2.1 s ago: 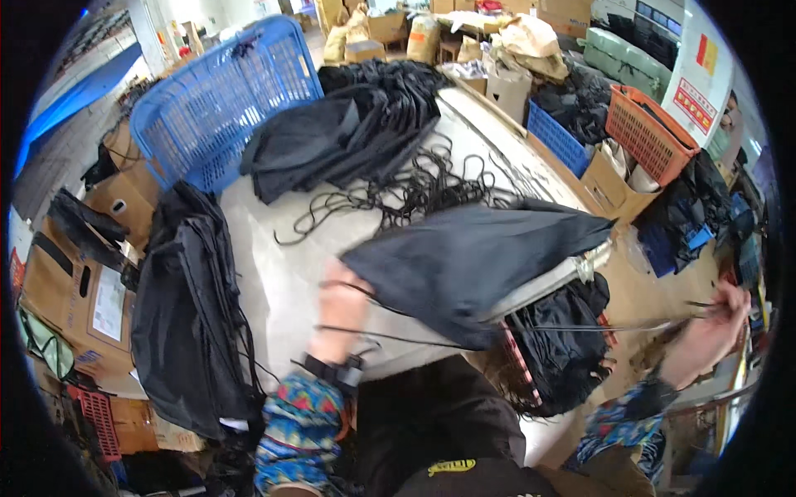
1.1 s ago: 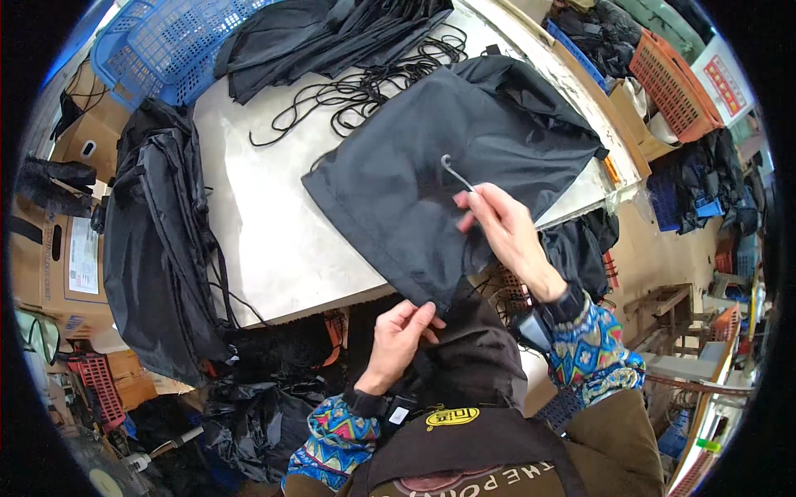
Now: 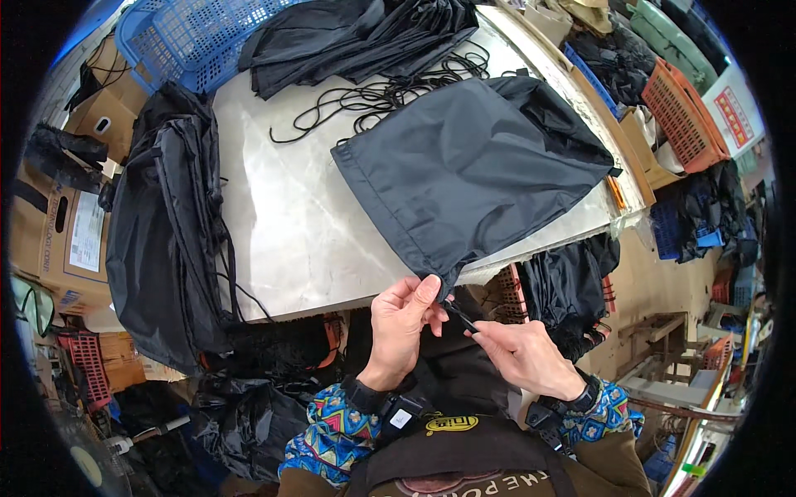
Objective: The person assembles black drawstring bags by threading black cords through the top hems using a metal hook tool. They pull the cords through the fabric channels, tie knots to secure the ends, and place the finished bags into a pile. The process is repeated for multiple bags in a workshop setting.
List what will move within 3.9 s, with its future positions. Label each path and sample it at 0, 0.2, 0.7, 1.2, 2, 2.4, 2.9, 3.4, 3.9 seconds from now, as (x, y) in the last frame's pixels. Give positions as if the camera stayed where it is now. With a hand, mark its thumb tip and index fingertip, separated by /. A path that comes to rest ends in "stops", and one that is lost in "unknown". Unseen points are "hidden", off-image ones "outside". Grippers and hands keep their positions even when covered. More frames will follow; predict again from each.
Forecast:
black drawstring bag: (473, 168) (472, 171) (474, 168) (474, 170) (466, 173) (450, 161) (515, 173) (472, 298) (415, 305)
metal hook threading tool: (463, 318) (459, 312) (459, 306) (467, 306) (490, 317) (504, 316) (489, 313) (532, 145) (719, 210)
left hand: (432, 279)/(435, 290) (440, 290)/(446, 292) (434, 283)/(435, 292) (432, 277)/(435, 283) (456, 289)/(454, 300) (438, 257)/(441, 279) (478, 290)/(472, 303) (363, 332)/(363, 318) (350, 289)/(305, 241)
right hand: (482, 339)/(482, 334) (477, 333)/(473, 323) (474, 324)/(468, 312) (478, 326)/(470, 325) (498, 332)/(492, 330) (526, 333)/(521, 330) (488, 327)/(483, 333) (544, 173)/(527, 144) (751, 207)/(744, 180)

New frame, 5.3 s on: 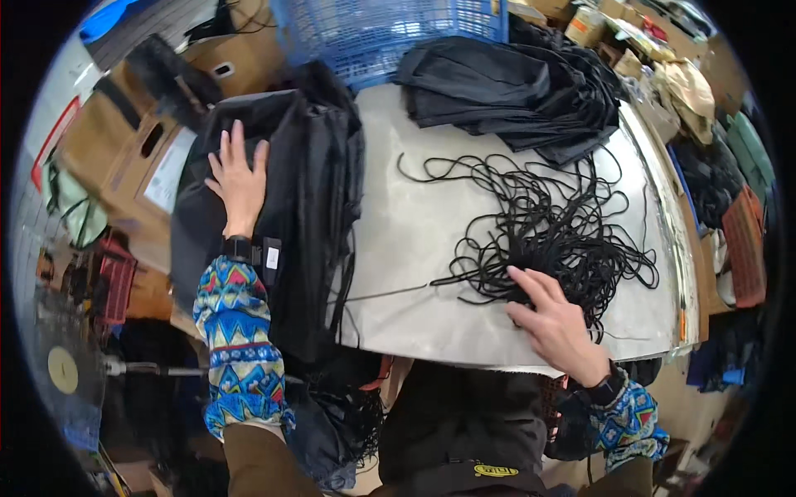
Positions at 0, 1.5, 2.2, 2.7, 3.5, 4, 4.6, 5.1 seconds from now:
black drawstring bag: (246, 217) (263, 166) (292, 186) (292, 186) (292, 186) hidden hidden (287, 414)
metal hook threading tool: (516, 276) (586, 252) (625, 290) (607, 334) (575, 358) (558, 375) (537, 395) (375, 354)
stack of black bags with cords: (292, 211) (301, 186) (313, 162) (313, 162) (269, 207) (222, 275) stops
black drawstring bag: hidden hidden hidden hidden (299, 295) (299, 295) (299, 295) (380, 296)
tangled pile of black cords: (553, 242) (609, 218) (612, 239) (602, 227) stops
left hand: (260, 146)/(240, 126) (295, 177)/(292, 161) (414, 249)/(417, 238) (339, 217)/(293, 196) (331, 125)/(316, 130) (279, 218)/(286, 198) (270, 366)/(271, 359) (299, 430)/(295, 424)
right hand: (530, 320)/(516, 308) (579, 272)/(584, 267) (618, 307)/(625, 281) (606, 354)/(610, 326) (578, 365)/(575, 345) (573, 366)/(568, 348) (533, 409)/(535, 388) (369, 365)/(387, 337)

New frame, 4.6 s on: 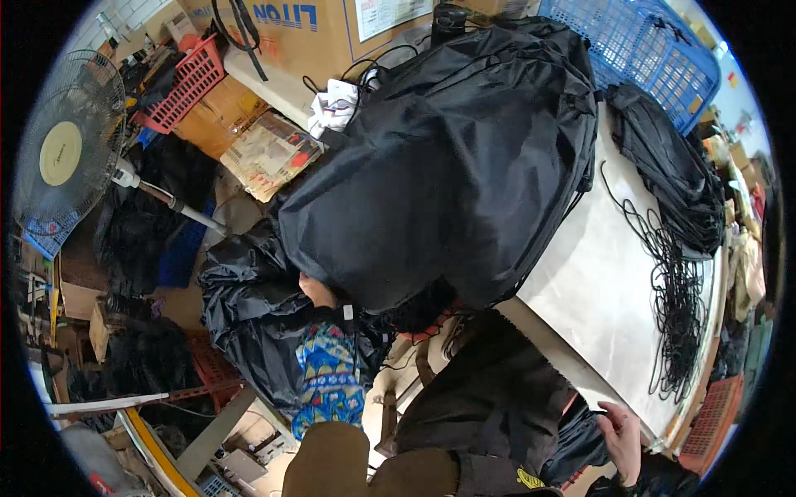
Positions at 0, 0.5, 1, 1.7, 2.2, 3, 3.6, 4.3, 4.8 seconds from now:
black drawstring bag: hidden (341, 334) (227, 433) (578, 319) (539, 322) (480, 174) (498, 110) (500, 101) (599, 62)
metal hook threading tool: (602, 411) (511, 316) (566, 314) (554, 321) (560, 331) (571, 348) (589, 365) (597, 361) (600, 347)
stack of black bags with cords: (460, 149) (460, 149) (460, 149) (460, 149) (460, 149) (460, 149) (487, 104) (490, 98) (549, 69)
black drawstring bag: (410, 205) (503, 260) (522, 261) (533, 248) hidden hidden hidden hidden hidden
left hand: (313, 262)/(315, 255) (335, 356)/(330, 345) (174, 451)/(157, 363) (492, 355)/(498, 296) (423, 312)/(424, 289) (381, 90)/(359, 62) (555, 141)/(521, 109) (537, 112)/(528, 104) (509, 96)/(464, 59)
right hand: (597, 421)/(601, 405) (512, 325)/(523, 304) (565, 319)/(557, 319) (552, 332)/(542, 340) (560, 327)/(552, 317) (573, 358)/(565, 350) (591, 371)/(587, 366) (599, 366)/(594, 361) (600, 354)/(589, 355)

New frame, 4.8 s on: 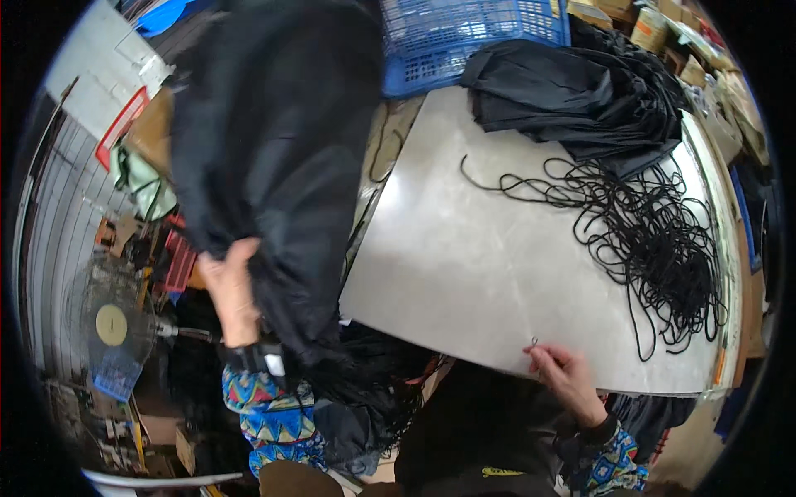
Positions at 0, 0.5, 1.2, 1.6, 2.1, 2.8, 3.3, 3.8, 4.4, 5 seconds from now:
black drawstring bag: (274, 162) (129, 422) (271, 408) (291, 391) (293, 395) (273, 394) hidden hidden hidden hidden
metal hook threading tool: (534, 344) (544, 327) (575, 316) hidden hidden hidden (587, 349) (626, 367) (601, 342) (661, 315)
stack of black bags with cords: (280, 180) (182, 451) (248, 411) (267, 385) (276, 380) (315, 417) stops
stack of flat black bags: (575, 102) (575, 102) (575, 102) (575, 102) (575, 102) (575, 102) (575, 102) (571, 101) (557, 101) (512, 141)
tangled pile of black cords: (653, 248) (653, 248) (653, 248) (653, 248) (653, 248) (653, 248) (653, 248) (653, 248) (653, 248) (670, 255)
left hand: (243, 241)/(225, 232) (103, 469)/(107, 461) (300, 391)/(281, 390) (324, 366)/(310, 358) (330, 373)/(315, 366) (334, 373)/(335, 371) (442, 353)/(451, 342) (584, 159)/(580, 153) (600, 132)/(601, 110) (562, 254)/(567, 225)
right hand: (534, 353)/(525, 356) (549, 333)/(537, 338) (570, 321)/(566, 322) (501, 339)/(491, 301) (504, 342)/(496, 303) (487, 342)/(468, 304) (584, 370)/(584, 353) (625, 383)/(627, 366) (608, 363)/(606, 340) (653, 340)/(651, 318)

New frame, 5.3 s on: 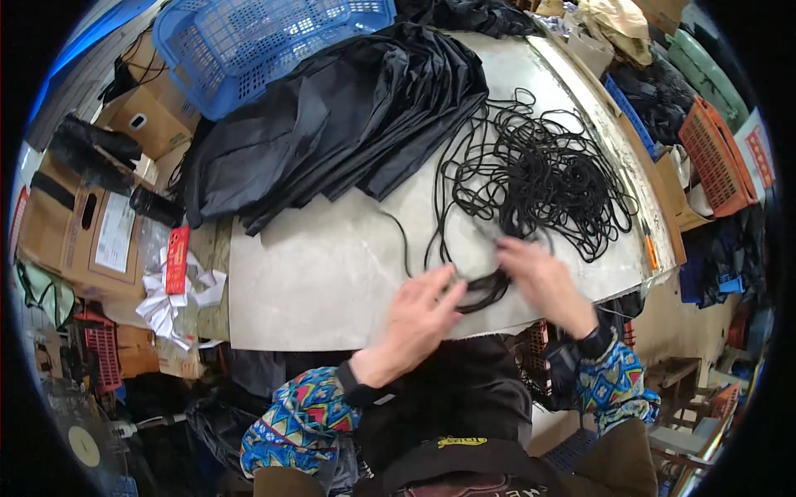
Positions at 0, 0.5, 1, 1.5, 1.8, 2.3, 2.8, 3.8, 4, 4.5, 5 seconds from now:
metal hook threading tool: (495, 239) (484, 288) (439, 402) (458, 385) (447, 349) (433, 367) (430, 392) (499, 346) (503, 306) (505, 274) (509, 261)
black cord: (405, 248) (442, 298) (464, 342) (446, 348) (471, 337) (458, 350) (450, 358) (472, 352) (482, 346) (496, 335) hidden
black drawstring bag: hidden hidden hidden hidden hidden hidden hidden (457, 225) (496, 235) (482, 218) (503, 207)
left hand: (447, 314)/(454, 288) (413, 320)/(402, 314) (401, 378)/(421, 377) (383, 347)/(397, 341) (417, 359)/(425, 359) (424, 367)/(429, 362) (421, 354)/(423, 350) (472, 260)/(468, 228) (462, 260)/(460, 251) (466, 339)/(462, 338) (426, 282)/(423, 259)
right hand: (517, 272)/(505, 258) (498, 309)/(483, 297) (460, 408)/(444, 400) (480, 399)/(465, 389) (461, 370)/(450, 356) (450, 380)/(439, 390) (449, 402)/(443, 398) (528, 351)/(507, 341) (514, 327)/(505, 309) (521, 297)/(511, 278) (505, 293)/(514, 264)

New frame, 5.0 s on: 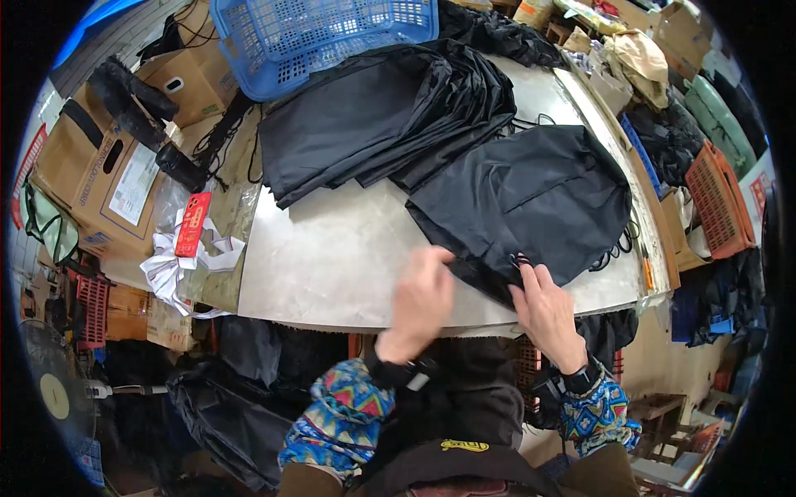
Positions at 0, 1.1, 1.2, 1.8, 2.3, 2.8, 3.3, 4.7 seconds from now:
metal hook threading tool: (521, 261) (479, 298) (493, 296) (345, 338) (392, 399) (392, 418) (406, 366) (538, 267)
black cord: hidden (554, 288) (561, 292) (450, 307) (457, 338) (466, 343) (471, 323) hidden
black drawstring bag: (522, 209) (552, 190) (552, 190) (552, 190) (525, 192) (515, 193) (518, 200) (525, 211)
orange thread snips: (647, 272) (647, 272) (647, 272) (642, 259) (563, 266) (602, 266) (629, 266) (629, 266)
left hand: (444, 272)/(444, 249) (444, 292)/(458, 300) (455, 299)/(469, 304) (369, 297)/(392, 328) (405, 366)/(411, 381) (408, 381)/(420, 395) (434, 330)/(443, 345) (502, 256)/(504, 268)
right hand: (514, 290)/(525, 265) (564, 312)/(548, 300) (542, 324)/(525, 313) (640, 277)/(644, 259) (565, 282)/(566, 253) (530, 247)/(533, 230) (590, 273)/(589, 257) (537, 283)/(536, 273)

